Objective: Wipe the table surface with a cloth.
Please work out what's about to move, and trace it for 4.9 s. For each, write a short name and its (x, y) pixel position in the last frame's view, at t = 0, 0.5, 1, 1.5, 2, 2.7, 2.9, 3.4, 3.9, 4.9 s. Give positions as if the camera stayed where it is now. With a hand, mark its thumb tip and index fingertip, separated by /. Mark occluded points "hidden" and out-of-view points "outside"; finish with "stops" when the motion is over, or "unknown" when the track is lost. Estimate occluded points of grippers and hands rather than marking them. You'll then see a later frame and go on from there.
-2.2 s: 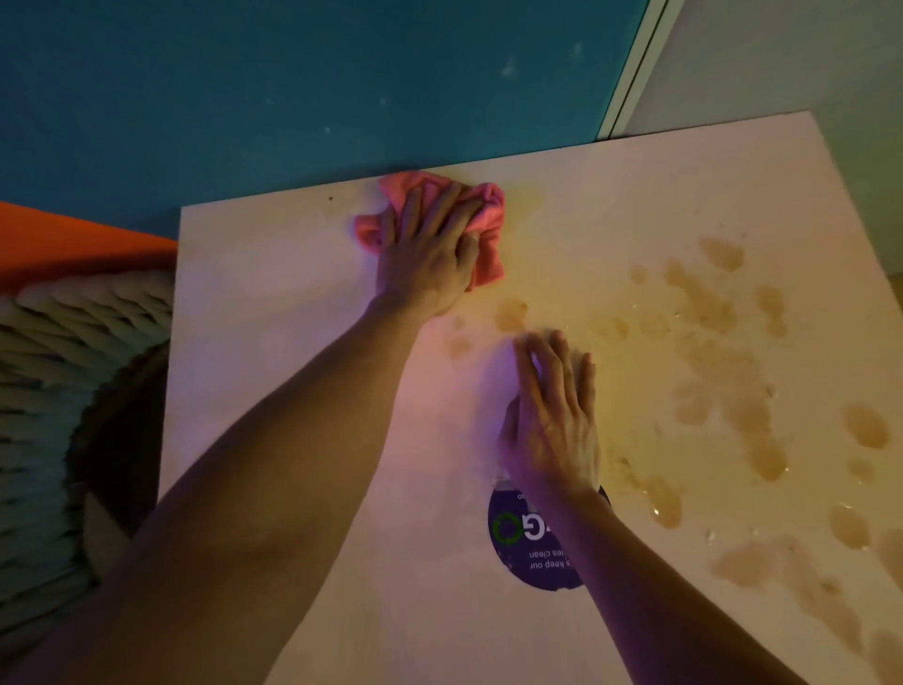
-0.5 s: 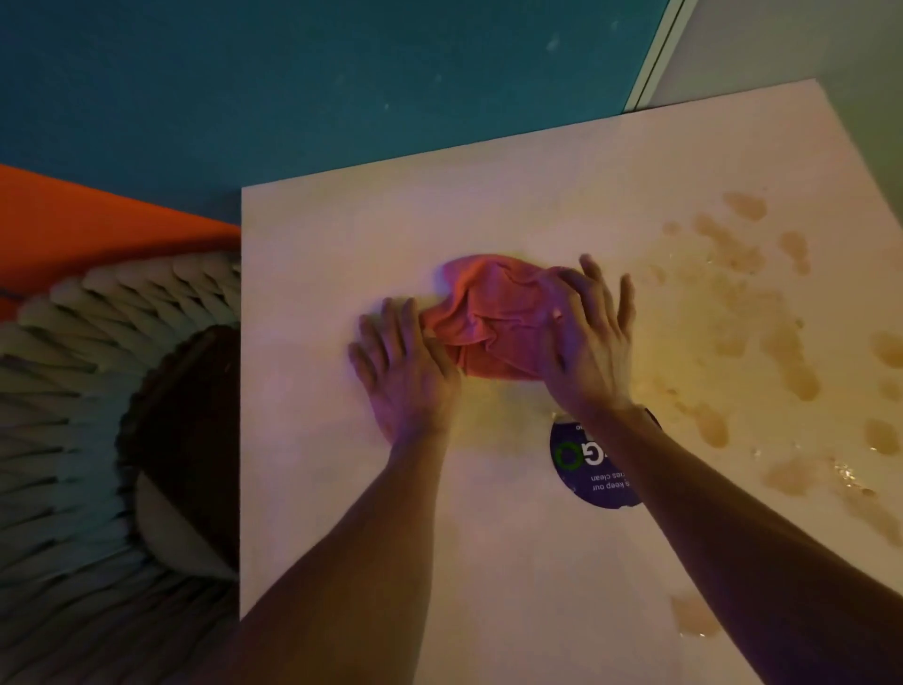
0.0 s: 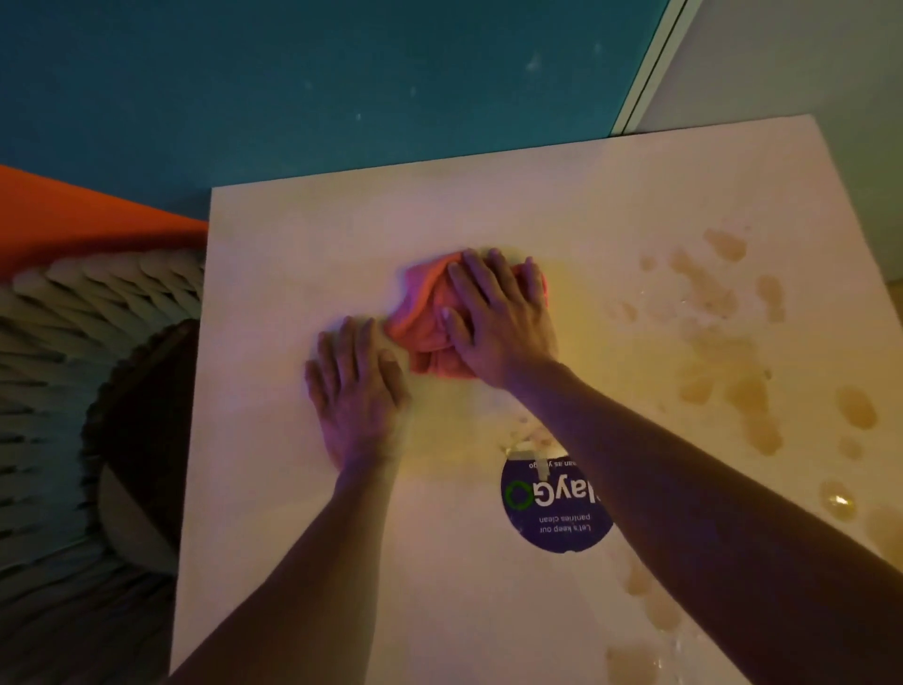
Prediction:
pink cleaning cloth: (468, 311) (499, 332) (519, 294) (525, 196) (535, 232) (671, 189) (740, 182) (749, 163) (602, 256) (793, 218)
left hand: (382, 361)/(360, 328) (383, 363)/(365, 330) (404, 352)/(384, 318) (485, 281)/(443, 257) (485, 288)/(446, 260) (502, 284)/(466, 252) (503, 285)/(467, 254) (502, 284)/(466, 252) (505, 285)/(471, 251) (604, 333)/(583, 294)
right hand: (452, 310)/(462, 268) (491, 338)/(500, 293) (511, 296)/(528, 250) (519, 189)/(530, 152) (525, 235)/(527, 204) (672, 192)/(679, 158) (742, 184)/(754, 151) (746, 167)/(766, 139) (592, 263)/(604, 228) (797, 223)/(814, 192)

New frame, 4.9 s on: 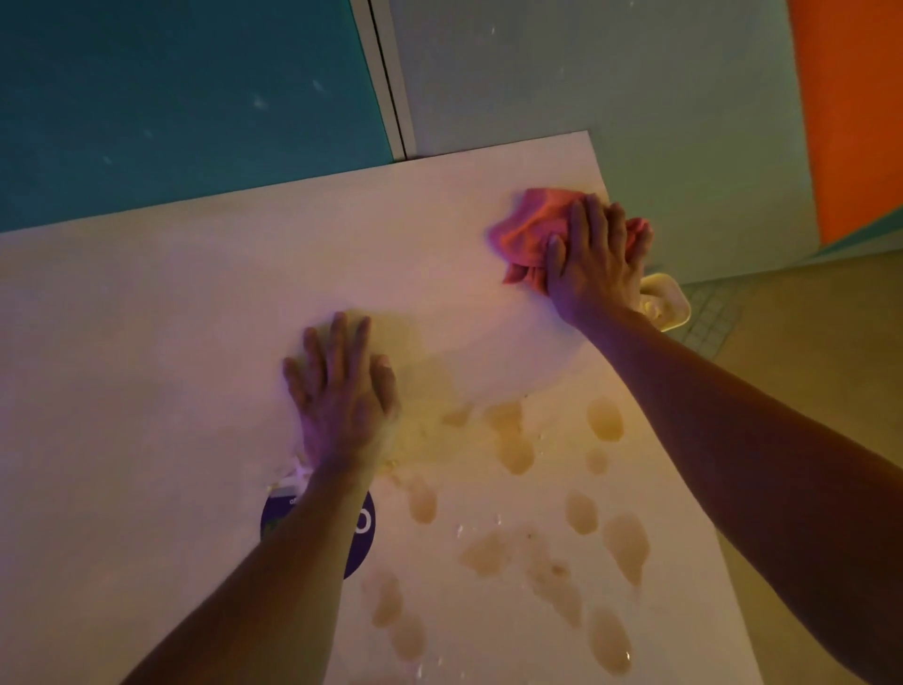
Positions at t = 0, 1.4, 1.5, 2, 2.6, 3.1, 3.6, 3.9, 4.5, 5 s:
pink cleaning cloth: (562, 237) (460, 355) (460, 346) (513, 523) (578, 355) (551, 384) (501, 612) (493, 607) (305, 632) (300, 616)
left hand: (371, 363)/(354, 325) (341, 432)/(331, 388) (341, 432)/(332, 388) (340, 434)/(334, 391) (373, 426)/(334, 388) (369, 427)/(335, 385) (294, 540)/(281, 496) (228, 658)/(206, 601) (221, 667)/(206, 606) (220, 664)/(203, 604)
right hand: (557, 243)/(582, 210) (443, 361)/(475, 320) (443, 350)/(474, 311) (505, 529)/(540, 481) (571, 360)/(599, 320) (544, 393)/(566, 351) (490, 626)/(514, 563) (474, 610)/(510, 553) (281, 643)/(296, 578) (280, 630)/(298, 567)

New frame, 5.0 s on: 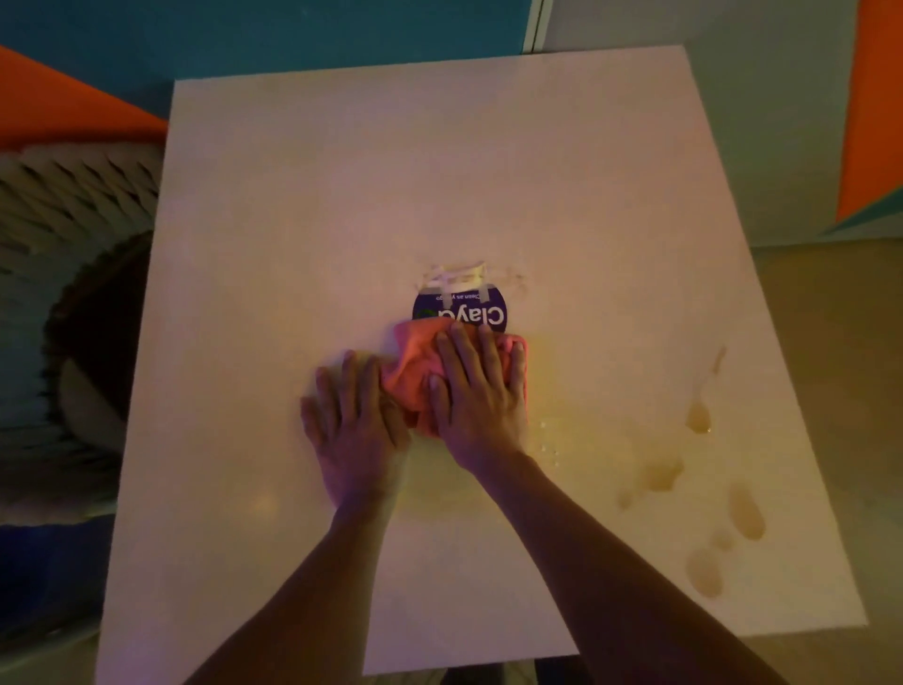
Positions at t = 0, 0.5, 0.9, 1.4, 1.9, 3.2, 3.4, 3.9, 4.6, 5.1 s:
pink cleaning cloth: (451, 374) (578, 491) (642, 391) (673, 281) (689, 353) (524, 471) (455, 520) (620, 556) (630, 446) (472, 594)
left hand: (383, 409)/(367, 367) (387, 409)/(369, 374) (524, 404)/(509, 368) (526, 405)/(510, 361) (523, 402)/(512, 361) (362, 552)/(339, 506) (363, 554)/(340, 505) (354, 556)/(339, 510) (362, 553)/(341, 507) (348, 565)/(342, 520)
right hand: (439, 379)/(449, 341) (572, 497)/(590, 448) (638, 393)/(660, 358) (670, 284)/(683, 255) (688, 358)/(697, 323) (503, 481)/(530, 435) (438, 532)/(457, 478) (609, 567)/(629, 515) (610, 449)/(644, 418) (449, 614)/(476, 556)

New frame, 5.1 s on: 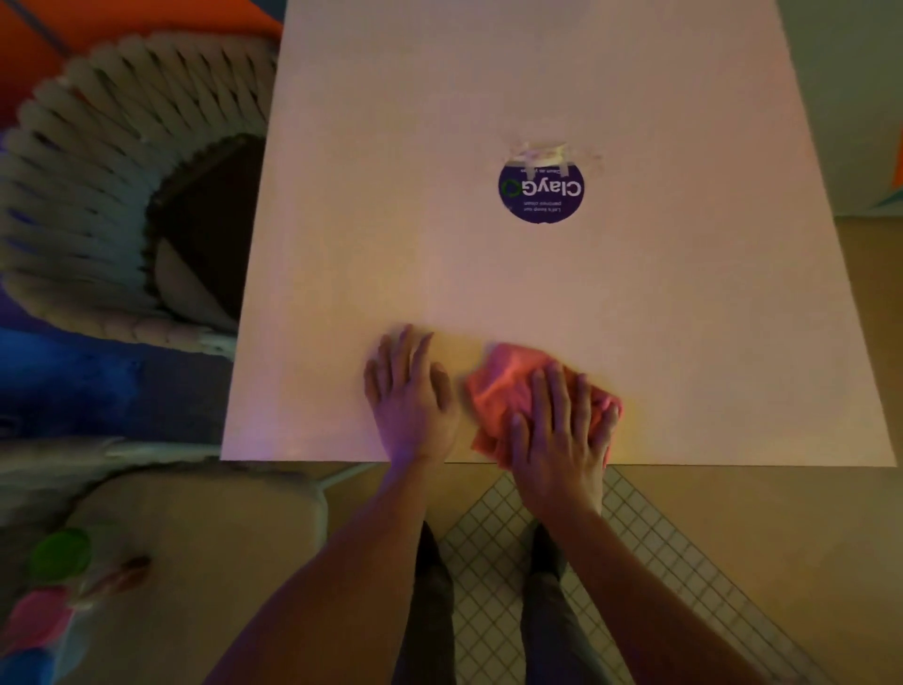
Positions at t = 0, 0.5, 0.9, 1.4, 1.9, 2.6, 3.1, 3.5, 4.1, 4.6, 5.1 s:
pink cleaning cloth: (540, 405) (475, 391) (427, 306) (426, 302) (422, 222) (403, 60) (369, 21) (338, 18) (300, 60) (322, 59) (309, 4)
left hand: (435, 374)/(430, 340) (248, 349)/(234, 337) (247, 348)/(237, 335) (249, 334)/(244, 343) (261, 197)/(260, 218) (279, 99)/(282, 126) (278, 97)/(284, 121) (277, 98)/(282, 123) (265, 88)/(252, 86) (327, 36)/(280, 28) outside
right hand: (520, 418)/(544, 378) (447, 388)/(480, 352) (402, 304)/(433, 270) (400, 298)/(432, 265) (399, 216)/(427, 184) (379, 57)/(402, 34) (340, 10)/outside (311, 12)/outside (314, 42)/(318, 14) (360, 51)/(374, 38) (360, 54)/(373, 26)

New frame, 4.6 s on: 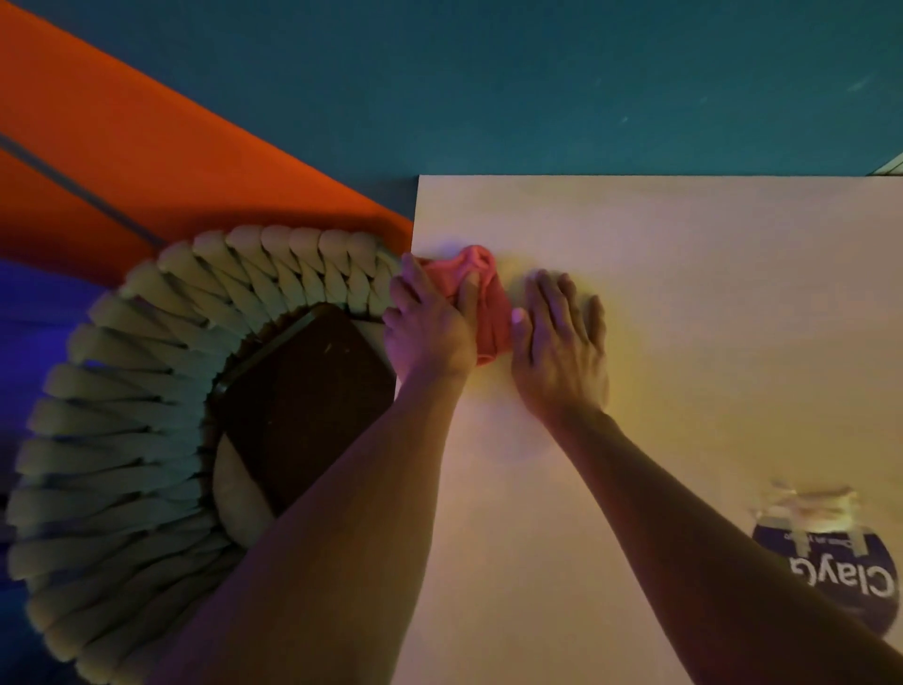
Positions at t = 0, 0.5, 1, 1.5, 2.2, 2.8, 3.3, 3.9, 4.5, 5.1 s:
pink cleaning cloth: (460, 302) (439, 213) (427, 324) (400, 578) (415, 397) (401, 597) outside outside outside outside
left hand: (473, 281)/(404, 260) (430, 178)/(426, 195) (418, 297)/(413, 315) (385, 558)/(388, 538) (395, 369)/(395, 392) (383, 583)/(377, 569) outside outside outside outside
right hand: (524, 315)/(536, 281) (516, 304)/(533, 260) (515, 308)/(530, 267) (505, 391)/(515, 344) (493, 480)/(513, 424) (492, 482)/(509, 426) outside/(534, 643) outside/(530, 675) outside outside

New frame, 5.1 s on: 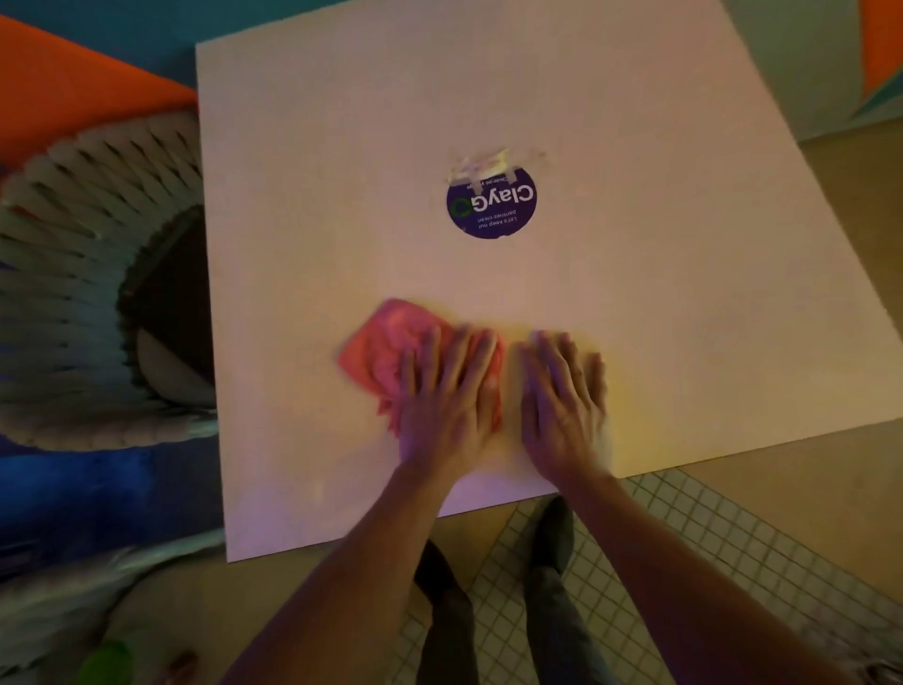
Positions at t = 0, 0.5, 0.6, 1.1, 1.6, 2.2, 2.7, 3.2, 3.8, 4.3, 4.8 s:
pink cleaning cloth: (418, 363) (352, 394) (400, 357) (565, 356) (645, 298) (655, 355) (475, 414) (472, 403) (367, 425) (399, 438) (393, 427)
left hand: (487, 385)/(482, 340) (409, 398)/(370, 373) (450, 364)/(413, 340) (519, 373)/(496, 332) (460, 382)/(438, 349) (458, 382)/(439, 348) (343, 411)/(332, 375) (270, 443)/(246, 412) (269, 446)/(251, 411) (371, 422)/(379, 363) (344, 420)/(334, 408)
right hand: (534, 390)/(531, 346) (618, 386)/(622, 342) (618, 386)/(622, 341) (570, 356)/(568, 316) (622, 296)/(628, 256) (618, 340)/(653, 307) (446, 423)/(452, 378) (446, 406)/(461, 360) (363, 450)/(366, 403) (422, 417)/(437, 382) (395, 377)/(384, 372)

